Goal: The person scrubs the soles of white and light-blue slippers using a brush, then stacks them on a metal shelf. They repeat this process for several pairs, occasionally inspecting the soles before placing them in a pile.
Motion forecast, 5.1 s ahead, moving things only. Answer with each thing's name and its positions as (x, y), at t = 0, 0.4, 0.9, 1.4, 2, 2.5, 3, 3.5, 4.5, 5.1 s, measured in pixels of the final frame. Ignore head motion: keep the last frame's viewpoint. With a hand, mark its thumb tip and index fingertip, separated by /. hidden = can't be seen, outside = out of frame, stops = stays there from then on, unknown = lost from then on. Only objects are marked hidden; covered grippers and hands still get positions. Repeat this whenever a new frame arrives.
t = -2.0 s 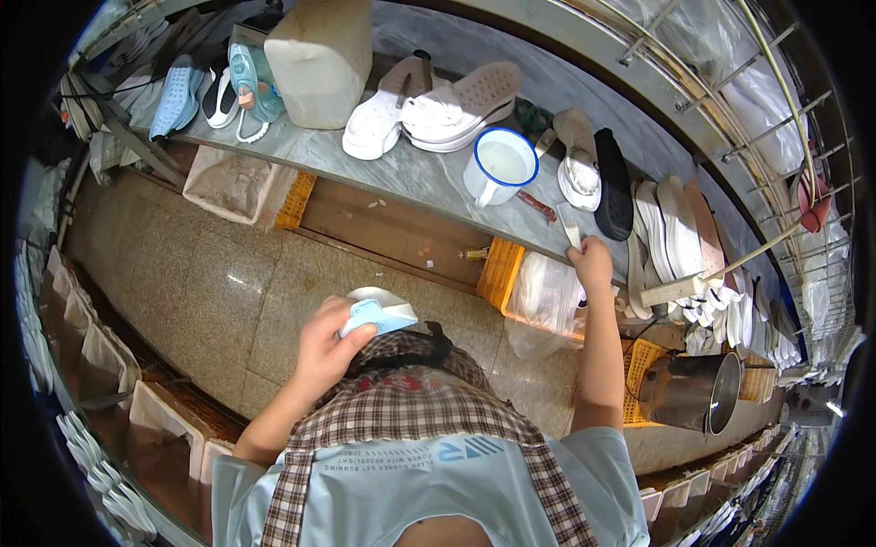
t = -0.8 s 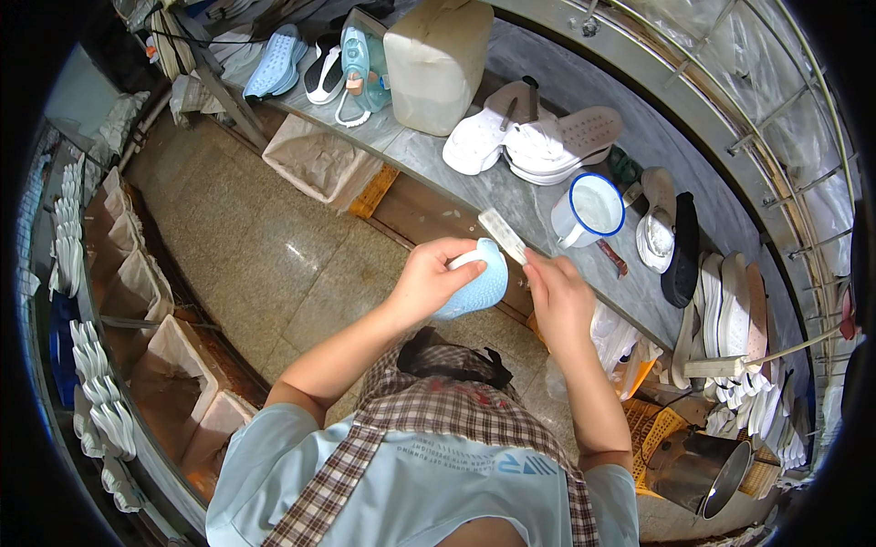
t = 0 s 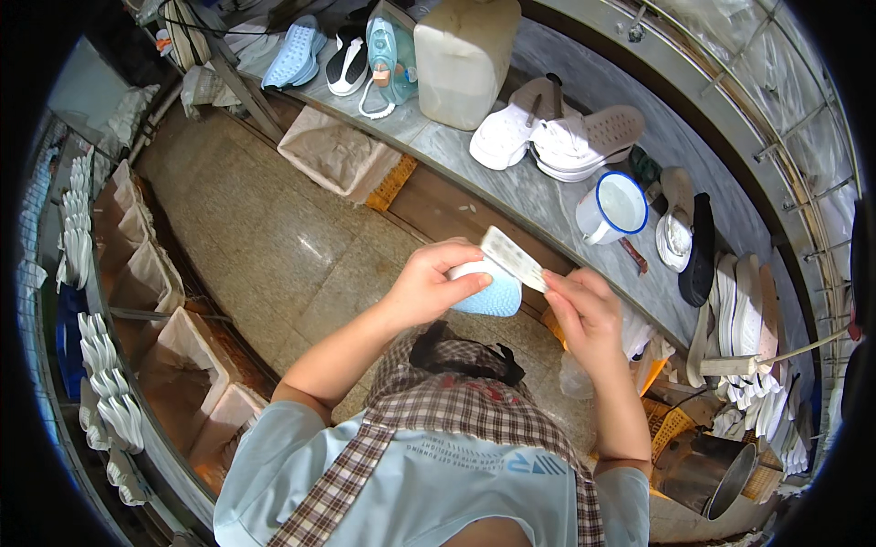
white and light-blue shoe sole: (487, 290) (476, 286) (486, 297) (486, 300) (480, 298) (489, 309) (505, 303) (470, 294) (446, 290) (467, 297)
white scrubbing brush: (517, 261) (547, 257) (512, 275) (515, 279) (548, 273) (523, 291) (670, 281) (665, 285) (656, 293) (656, 293)
small white cloth: (673, 238) (673, 238) (673, 238) (673, 238) (673, 238) (673, 238) (673, 238) (673, 238) (646, 252) (645, 198)
left hand: (487, 283)/(493, 266) (473, 281)/(481, 262) (487, 288)/(493, 272) (482, 293)/(487, 276) (475, 301)/(481, 280) (481, 309)/(488, 287) (485, 304)/(500, 280) (457, 299)/(462, 281) (435, 297)/(439, 280) (459, 302)/(463, 283)
right hand: (546, 297)/(548, 277) (575, 287)/(578, 271) (547, 310)/(547, 289) (549, 312)/(554, 293) (574, 308)/(580, 287) (554, 324)/(558, 305) (672, 303)/(667, 302) (632, 190)/(632, 182) (639, 217)/(640, 211) (641, 196)/(645, 190)

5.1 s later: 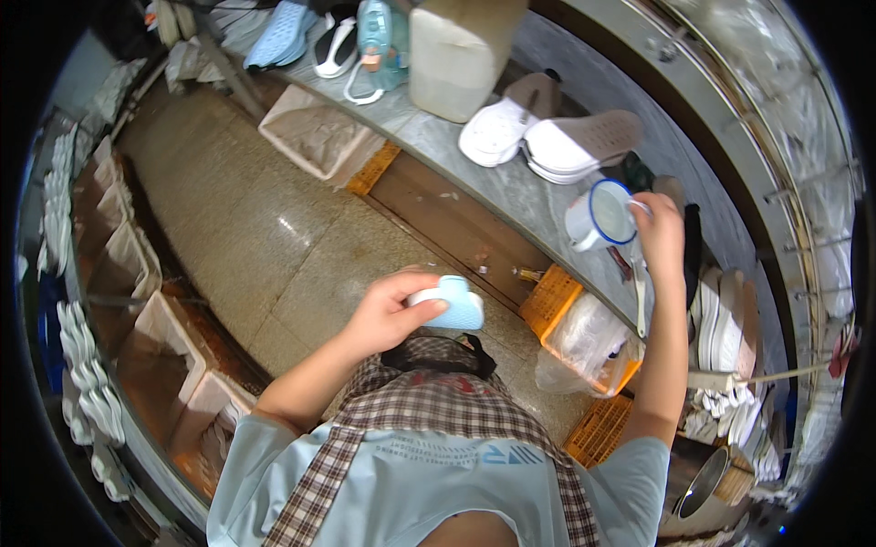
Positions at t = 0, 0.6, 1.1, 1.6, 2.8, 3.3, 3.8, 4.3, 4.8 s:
white and light-blue shoe sole: (450, 304) (465, 335) (465, 338) (463, 337) (431, 269) (321, 285) (204, 280) (183, 265) (150, 211)
small white cloth: (638, 208) (485, 317) (482, 323) (524, 331) (653, 266) (653, 266) (653, 266) hidden hidden
left hand: (442, 310)/(447, 289) (467, 328)/(472, 307) (463, 333)/(466, 311) (453, 348)/(461, 321) (451, 318)/(416, 311) (305, 321)/(240, 269) (201, 296)/(205, 290) (182, 281)/(180, 276) (147, 220)/(149, 225)
right hand: (635, 208)/(640, 202) (483, 310)/(485, 293) (483, 324)/(485, 310) (519, 319)/(521, 304) (405, 309)/(459, 245) (336, 313)/(322, 254) (296, 331)/(307, 338) (296, 308)/(307, 311) (254, 256)/(262, 259)

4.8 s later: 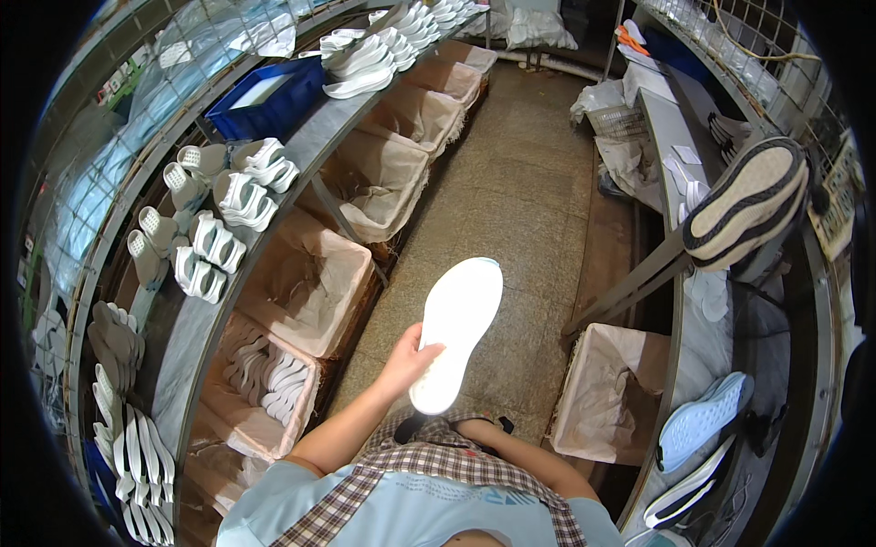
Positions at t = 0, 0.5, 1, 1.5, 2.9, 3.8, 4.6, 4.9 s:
white and light-blue shoe sole: (456, 331) (506, 241) (512, 217) (527, 237) (555, 277) (563, 260) (612, 403) (659, 448)
left hand: (442, 346)/(436, 328) (491, 258)/(493, 244) (497, 236)/(503, 228) (509, 255)/(518, 242) (526, 293)/(536, 270) (554, 272)/(552, 226) (605, 368)/(623, 366) (659, 405)/(690, 402)
right hand: (455, 428)/(454, 429) (465, 365)/(464, 369) (468, 341)/(465, 351) (606, 340)/(601, 329) (605, 278)/(583, 300) (485, 384)/(486, 378) (600, 462)/(610, 452) (617, 502)/(626, 490)

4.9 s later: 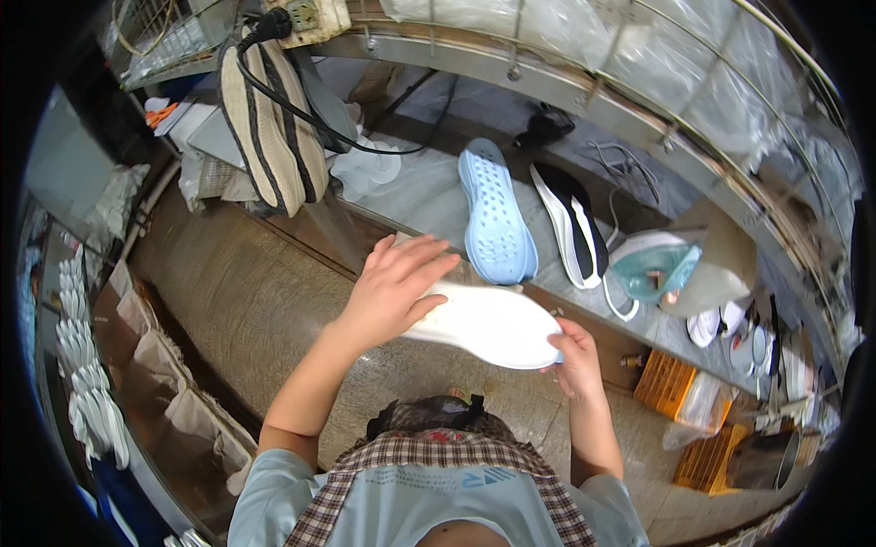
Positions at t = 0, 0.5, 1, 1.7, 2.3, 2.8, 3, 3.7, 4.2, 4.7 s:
white and light-blue shoe sole: (482, 323) (542, 208) (369, 215) hidden hidden hidden hidden hidden hidden hidden
white and light-blue shoe sole: hidden hidden hidden (76, 259) (76, 259) (76, 259) (76, 259) (65, 281) hidden hidden
left hand: (437, 301)/(446, 265) (343, 349)/(339, 311) (250, 366)/(249, 376) (158, 278)/(155, 274) (115, 260)/(111, 262) (87, 266)/(85, 277) (76, 271)/(75, 282) (57, 292)/(57, 297) (63, 285)/(62, 285) (64, 282)/(64, 281)
right hand: (550, 335)/(540, 321) (591, 252)/(592, 253) (323, 234)/(322, 221) (150, 215)/(148, 215) (110, 232)/(110, 234) (95, 237)/(94, 237) (86, 248)/(88, 248) (59, 261)/(61, 266) (85, 272)/(90, 279) (82, 272)/(89, 282)

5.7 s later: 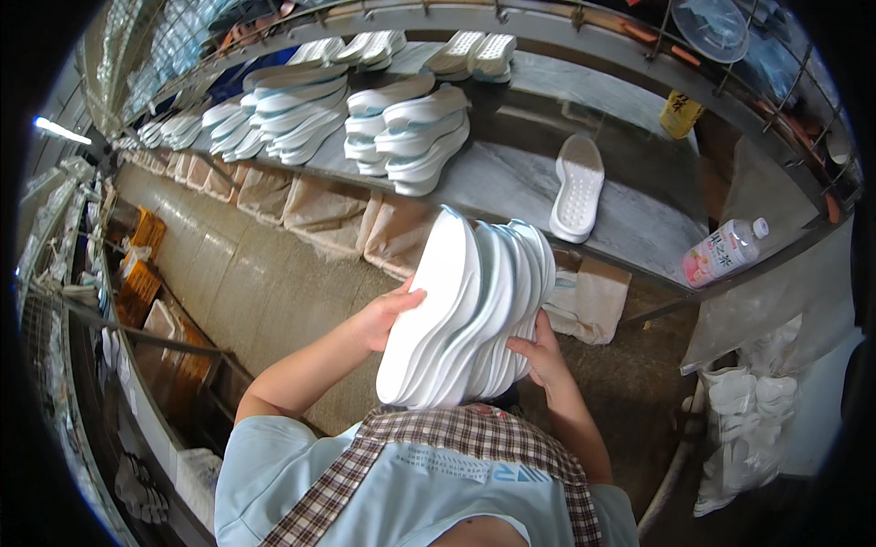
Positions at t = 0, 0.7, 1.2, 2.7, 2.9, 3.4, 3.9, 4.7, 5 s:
stack of white and light-blue soles: (465, 309) (397, 396) (336, 397) (268, 386) (248, 392) (250, 420) (231, 412) (210, 403) (210, 359)
left hand: (425, 299)/(447, 274) (337, 402)/(391, 360) (279, 405)/(318, 367) (263, 368)/(289, 348) (260, 375)/(284, 353) (258, 402)/(278, 377) (221, 406)/(237, 382) (186, 403)/(195, 378) (185, 372)/(199, 358)
right hand: (506, 343)/(522, 299) (440, 408)/(460, 353) (382, 385)/(386, 345) (254, 349)/(266, 334) (233, 385)/(240, 346) (239, 405)/(231, 366) (237, 357)/(237, 349) (212, 328)/(224, 339) (209, 322)/(219, 325)

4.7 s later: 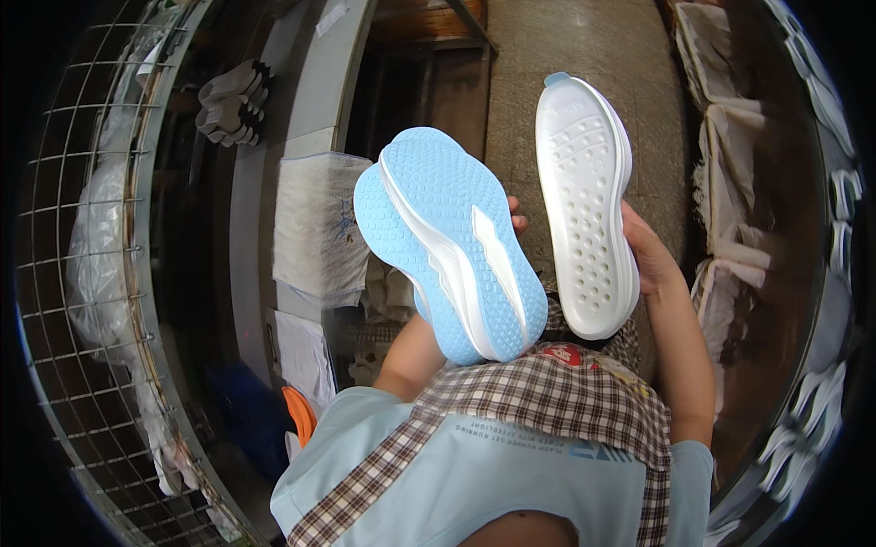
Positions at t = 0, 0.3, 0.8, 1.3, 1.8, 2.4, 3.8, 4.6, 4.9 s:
stack of white and light-blue soles: (472, 243) (547, 194) (559, 189) (547, 174) (534, 175) (531, 176) (609, 342) (687, 455) (695, 440)
left hand: (436, 215)/(494, 193) (493, 182)/(531, 171) (494, 181)/(550, 164) (501, 150)/(528, 142) (518, 155)/(521, 139) (504, 155)/(499, 129) (543, 224)/(572, 142) (740, 405)/(764, 365) (741, 392)/(770, 351)
right hand: (618, 221)/(587, 189) (623, 200)/(601, 162) (643, 183)/(601, 163) (627, 179)/(596, 159) (621, 173)/(578, 161) (600, 177)/(577, 159) (617, 361)/(585, 333) (668, 480)/(657, 436) (672, 476)/(670, 422)

